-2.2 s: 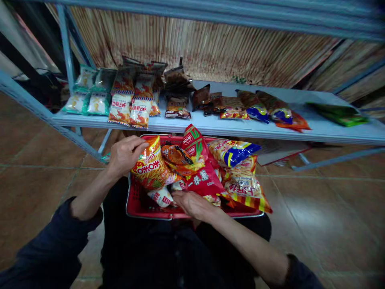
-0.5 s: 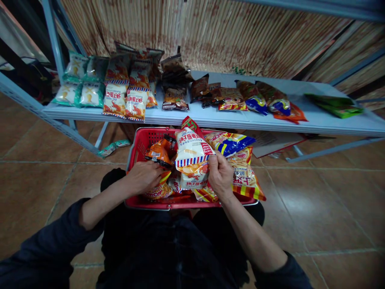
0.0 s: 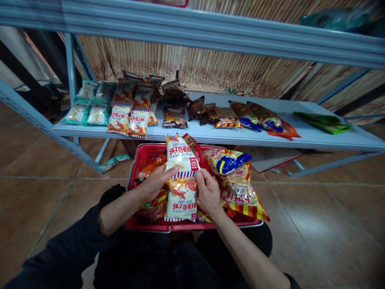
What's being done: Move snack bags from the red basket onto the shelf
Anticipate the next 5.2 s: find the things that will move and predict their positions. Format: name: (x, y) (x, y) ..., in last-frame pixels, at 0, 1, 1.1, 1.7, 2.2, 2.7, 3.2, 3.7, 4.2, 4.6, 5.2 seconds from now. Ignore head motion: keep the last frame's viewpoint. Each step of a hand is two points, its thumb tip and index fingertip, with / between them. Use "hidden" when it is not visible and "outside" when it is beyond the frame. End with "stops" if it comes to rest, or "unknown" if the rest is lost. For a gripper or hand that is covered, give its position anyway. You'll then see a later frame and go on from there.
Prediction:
white twin-pack of shrimp snacks: (182, 177) (180, 185) (180, 183) (185, 178) (188, 162) (185, 151) (183, 150) (181, 151) (204, 144) (199, 156) (189, 167)
left hand: (179, 167)/(184, 167) (181, 180)/(185, 166) (183, 180)/(184, 167) (186, 174)/(183, 167) (183, 160)/(185, 160) (181, 147)/(178, 146) (180, 146)/(177, 146) (178, 148)/(175, 140) (205, 177)/(205, 152) (183, 161)/(183, 157) (178, 181)/(179, 182)
right hand: (197, 173)/(191, 177) (196, 151)/(194, 149) (200, 147)/(199, 148) (206, 136)/(208, 143) (213, 129)/(205, 133) (197, 187)/(192, 174) (191, 191)/(191, 185) (202, 190)/(205, 173) (203, 161)/(198, 146) (210, 150)/(199, 149) (206, 143)/(203, 141)

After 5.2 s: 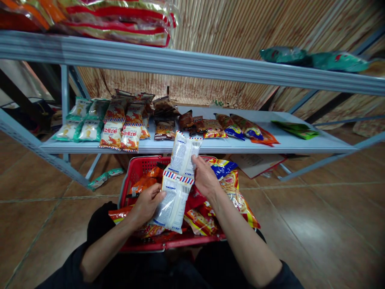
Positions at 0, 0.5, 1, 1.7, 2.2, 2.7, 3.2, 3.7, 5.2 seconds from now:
white twin-pack of shrimp snacks: (179, 178) (177, 180) (178, 172) (178, 160) (177, 155) (168, 156) (143, 177) (165, 165) (148, 121)
left hand: (168, 193)/(170, 194) (164, 192)/(163, 198) (171, 186)/(178, 189) (171, 190)/(171, 178) (163, 190)/(163, 178) (133, 160)/(135, 155) (127, 150)/(127, 141) (132, 126)/(147, 130) (145, 131)/(139, 120)
right hand: (192, 155)/(190, 153) (200, 142)/(197, 144) (194, 151)/(180, 152) (186, 142)/(185, 144) (185, 151)/(191, 147) (179, 161)/(187, 156) (177, 178)/(171, 180) (170, 155)/(170, 145) (149, 111)/(152, 106)

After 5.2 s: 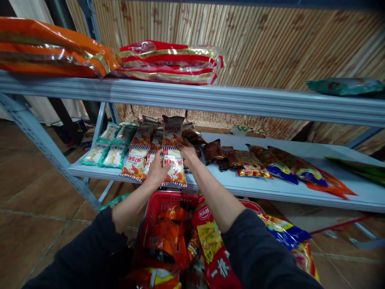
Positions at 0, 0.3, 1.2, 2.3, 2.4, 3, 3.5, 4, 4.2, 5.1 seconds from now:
white twin-pack of shrimp snacks: (173, 153) (172, 154) (171, 152) (177, 148) (177, 148) (179, 147) (178, 149) (178, 150) (178, 151) (178, 158)
dark brown snack pack: (192, 162) (192, 162) (192, 162) (196, 162) (197, 162) (198, 158) (199, 158) (200, 157) (199, 157) (203, 158)
left hand: (170, 164)/(164, 150) (169, 169)/(165, 154) (177, 176)/(178, 165) (180, 159)/(179, 155) (179, 157)/(179, 154) (184, 158)/(182, 157) (188, 156)/(182, 153) (188, 156)/(182, 150) (188, 156)/(183, 150) (210, 169)/(205, 157)
right hand: (176, 141)/(178, 136) (173, 144)/(175, 138) (174, 149)/(174, 144) (186, 166)/(187, 158) (186, 168)/(187, 159) (187, 169)/(188, 160) (189, 169)/(188, 159) (189, 167)/(188, 158) (188, 167)/(188, 158) (211, 157)/(209, 152)

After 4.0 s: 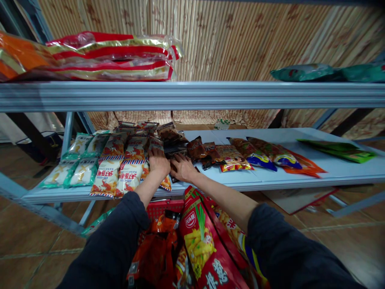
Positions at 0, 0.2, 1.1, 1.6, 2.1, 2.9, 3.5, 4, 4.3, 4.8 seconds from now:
white twin-pack of shrimp snacks: (156, 154) (156, 155) (157, 163) stops
reddish-brown snack pack: (196, 149) (196, 149) (195, 149) (199, 153) (200, 154) (203, 156) (208, 156) (207, 157) (204, 157) (203, 157)
left hand: (167, 159)/(161, 154) (168, 159)/(163, 154) (190, 171)/(185, 158) (195, 174)/(188, 160) (195, 173)/(187, 159) (212, 172)/(205, 159) (216, 171)/(211, 160) (200, 174)/(192, 157) (197, 176)/(186, 160) (193, 175)/(184, 160)
right hand: (170, 171)/(169, 161) (170, 171)/(169, 161) (192, 157)/(191, 151) (203, 162)/(201, 154) (204, 160)/(206, 155) (215, 161)/(218, 152) (220, 161)/(221, 152) (213, 154)/(212, 148) (205, 158)/(204, 151) (205, 158)/(204, 151)

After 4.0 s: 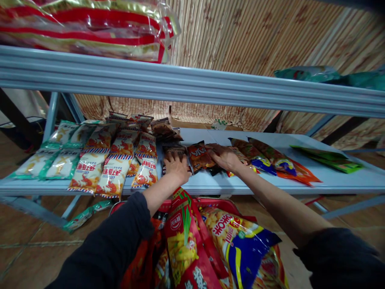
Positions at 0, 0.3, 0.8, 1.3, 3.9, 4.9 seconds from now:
dark brown snack pack: (175, 158) (175, 158) (175, 158) (172, 156) (172, 137) (170, 140)
left hand: (191, 173)/(184, 155) (187, 175)/(178, 158) (183, 174)/(176, 158) (184, 175)/(176, 158) (168, 145)/(167, 142) (172, 151)/(168, 143)
right hand: (206, 153)/(206, 147) (198, 157)/(198, 150) (198, 157)/(198, 150) (195, 156)/(190, 150) (182, 138)/(181, 134) (179, 144)/(182, 140)

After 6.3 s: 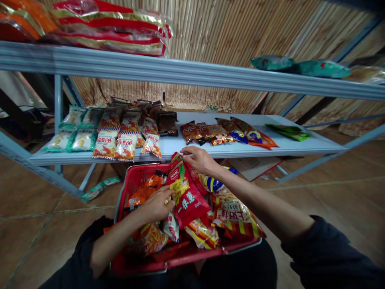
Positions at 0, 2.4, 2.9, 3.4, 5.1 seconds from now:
red green-onion snack bag: (185, 193) (171, 189) (167, 199) (165, 198) (157, 190)
right hand: (185, 156)/(180, 154) (176, 186)/(170, 174) (182, 204)/(183, 199) (186, 196)/(186, 195) unknown

